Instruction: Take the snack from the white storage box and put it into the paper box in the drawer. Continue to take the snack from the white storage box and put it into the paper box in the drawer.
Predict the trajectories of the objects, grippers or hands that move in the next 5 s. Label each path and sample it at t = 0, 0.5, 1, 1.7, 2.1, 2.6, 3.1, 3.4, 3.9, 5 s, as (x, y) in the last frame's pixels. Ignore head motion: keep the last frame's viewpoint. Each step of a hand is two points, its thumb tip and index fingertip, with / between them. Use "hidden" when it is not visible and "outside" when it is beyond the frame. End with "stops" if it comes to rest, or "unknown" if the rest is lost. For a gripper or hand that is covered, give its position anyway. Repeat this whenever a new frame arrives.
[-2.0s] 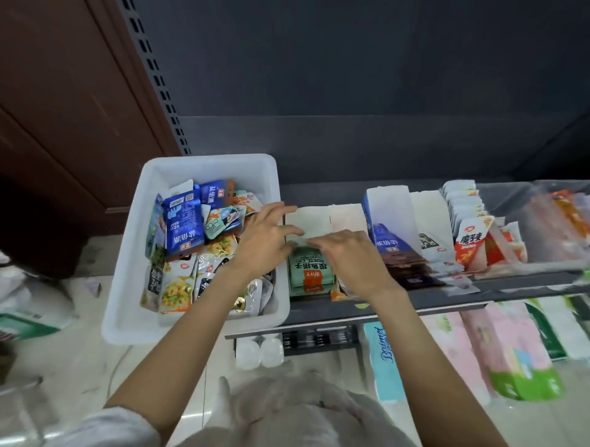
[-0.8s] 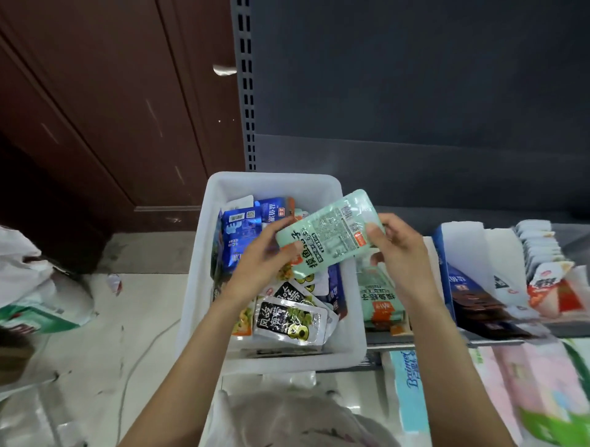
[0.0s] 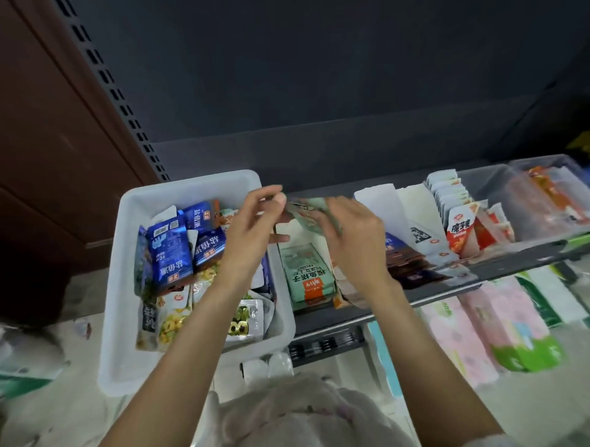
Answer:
green snack packet: (307, 212) (304, 234) (308, 277) (307, 269) stops
blue snack packet: (171, 251) (171, 251) (171, 251) (167, 248) (212, 272) (297, 238) (416, 223) (391, 243) stops
blue snack packet: (210, 245) (210, 245) (210, 245) (210, 245) (210, 245) (210, 245) (210, 245) (210, 245) (211, 247) (328, 224)
left hand: (282, 198)/(283, 187) (282, 230)/(281, 228) (294, 274)/(294, 266) (176, 265)/(175, 262) (186, 238)/(193, 236) (279, 241)/(279, 234) (392, 223)/(392, 220) (361, 242)/(371, 231) (200, 271)/(194, 258) (310, 227)/(309, 217)
right hand: (319, 210)/(317, 206) (309, 232)/(308, 226) (321, 268)/(319, 265) (206, 277)/(199, 247) (202, 257)/(199, 211) (319, 222)/(327, 207) (451, 227)/(454, 226) (429, 252)/(415, 238) (240, 248)/(228, 243) (354, 217)/(360, 212)

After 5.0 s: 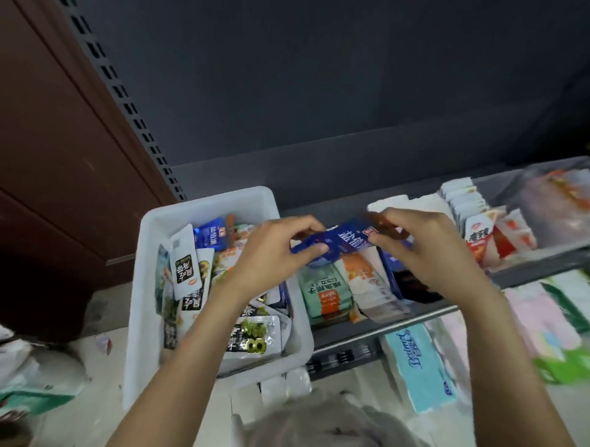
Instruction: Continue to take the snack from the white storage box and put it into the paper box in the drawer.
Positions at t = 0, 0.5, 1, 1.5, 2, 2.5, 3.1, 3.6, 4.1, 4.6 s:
blue snack packet: (343, 240) (426, 239) (399, 247) (403, 250) (403, 250) (403, 250) (403, 250) (403, 250) (403, 250) hidden
blue snack packet: (212, 234) (212, 234) (212, 234) (212, 234) (215, 233) (260, 252) (296, 253) (419, 213) (418, 223) (399, 244)
left hand: (326, 244)/(324, 234) (403, 232)/(408, 225) (387, 253)/(391, 235) (208, 286)/(200, 274) (206, 288)/(198, 269) (227, 254)/(210, 227) (308, 266)/(297, 233) (402, 210)/(397, 206) (401, 225)/(398, 219) (401, 264)/(397, 246)
right hand: (369, 234)/(375, 228) (465, 236)/(463, 232) (428, 252)/(423, 241) (255, 264)/(243, 257) (224, 233)/(231, 228) (277, 223)/(273, 222) (317, 224)/(305, 223) (458, 197)/(457, 195) (455, 214)/(450, 211) (440, 253)/(423, 246)

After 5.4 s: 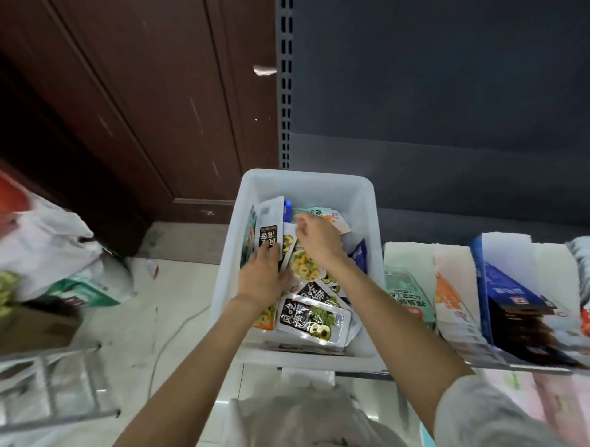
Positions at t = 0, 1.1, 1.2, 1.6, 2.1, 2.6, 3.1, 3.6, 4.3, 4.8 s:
blue snack packet: (288, 211) (337, 252) (352, 255) (481, 280) (550, 281) (503, 278) (510, 280) stops
blue snack packet: (360, 257) (360, 257) (360, 257) (360, 257) (360, 257) (360, 257) (360, 257) (364, 262) (369, 268) (362, 271)
left hand: (290, 265)/(278, 242) (320, 260)/(319, 243) (330, 262)/(332, 245) (471, 273)/(459, 264) (525, 270)/(529, 266) (475, 281)/(486, 266) (306, 292)/(304, 269) (312, 294)/(304, 261) (398, 309)/(375, 269) (355, 242)/(360, 227)
right hand: (298, 224)/(296, 216) (378, 269)/(364, 256) (402, 249)/(409, 224) (531, 285)/(534, 278) outside (538, 307)/(513, 278) (361, 280)/(346, 265) (360, 270)/(355, 245) (374, 254)/(375, 247) (359, 256)/(357, 231)

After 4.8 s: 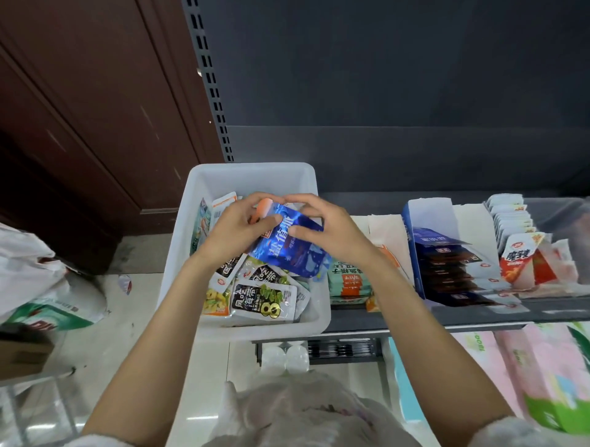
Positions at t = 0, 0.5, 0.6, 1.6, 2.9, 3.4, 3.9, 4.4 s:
blue snack packet: (290, 241) (492, 212) (509, 217) (442, 233) (433, 237) stops
orange and white snack packet: (264, 221) (264, 221) (264, 221) (264, 221) (294, 215) (422, 261) (383, 253) (383, 253)
left hand: (281, 215)/(286, 201) (446, 215)/(440, 202) (461, 215)/(458, 203) (411, 236)/(419, 219) (278, 219)/(286, 201) (405, 249)/(409, 247) (368, 257)/(385, 241) (260, 256)/(254, 230)
right hand: (288, 228)/(284, 205) (509, 208)/(538, 191) (534, 213)/(546, 204) (466, 238)/(452, 219) (315, 210)/(310, 207) (452, 288)/(445, 270) (403, 276)/(390, 252) (277, 244)/(281, 233)

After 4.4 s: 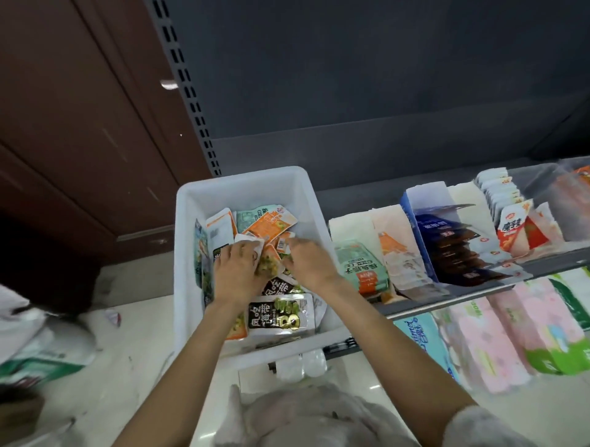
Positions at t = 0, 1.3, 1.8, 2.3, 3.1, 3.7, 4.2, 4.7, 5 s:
orange and white snack packet: (270, 263) (421, 227) (392, 241) (395, 244) (395, 244) (395, 244) hidden hidden hidden
orange and white snack packet: (271, 224) (271, 224) (271, 224) (261, 227) (305, 254) (429, 229) (385, 238) (394, 236) (394, 236)
orange and white snack packet: (288, 241) (288, 241) (288, 241) (288, 241) (288, 241) (288, 241) (288, 241) (288, 241) (258, 240)
left hand: (268, 269)/(257, 243) (427, 228)/(421, 227) (377, 248)/(383, 233) (264, 266)/(254, 246) (279, 222)/(260, 186) (407, 226)/(403, 222) (375, 240)/(381, 218) (271, 240)/(262, 225) (270, 269)/(257, 242)
right hand: (285, 253)/(286, 242) (449, 225)/(443, 224) (418, 254)/(405, 235) (280, 234)/(257, 216) (292, 227)/(291, 228) (472, 242)/(463, 229) (396, 247)/(388, 242) (315, 234)/(299, 228) (271, 243)/(269, 234)

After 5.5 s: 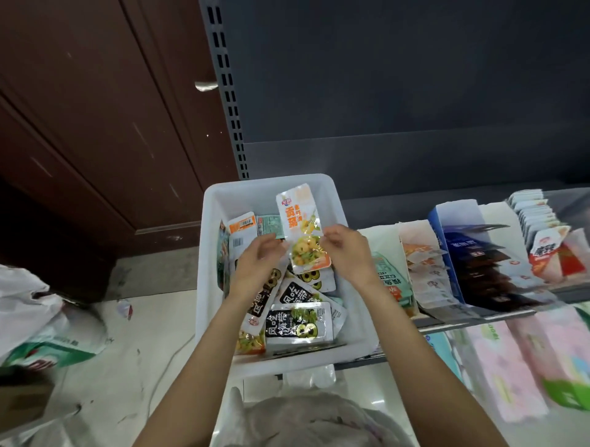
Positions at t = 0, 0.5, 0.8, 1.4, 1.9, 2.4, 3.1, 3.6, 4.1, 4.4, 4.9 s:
orange and white snack packet: (302, 229) (423, 224) (439, 231) (413, 247) (417, 246) (417, 246) hidden hidden hidden hidden hidden
orange and white snack packet: hidden (276, 246) (276, 246) (276, 246) (274, 247) (306, 232) (349, 231) (442, 220) (417, 240) (420, 246) (420, 246)
left hand: (286, 242)/(279, 234) (401, 233)/(402, 226) (423, 233)/(424, 230) (384, 242)/(390, 228) (280, 285)/(270, 260) (276, 276)/(267, 259) (334, 242)/(341, 242) (420, 221)/(420, 224) (392, 232)/(396, 224) (284, 272)/(280, 256) (279, 289)/(268, 267)
right hand: (322, 238)/(318, 235) (462, 228)/(463, 214) (486, 228)/(478, 227) (433, 237)/(421, 219) (281, 249)/(289, 248) (312, 232)/(315, 221) (372, 242)/(391, 196) (478, 210)/(466, 208) (443, 225)/(426, 212) (318, 258)/(306, 252) (307, 267)/(314, 258)

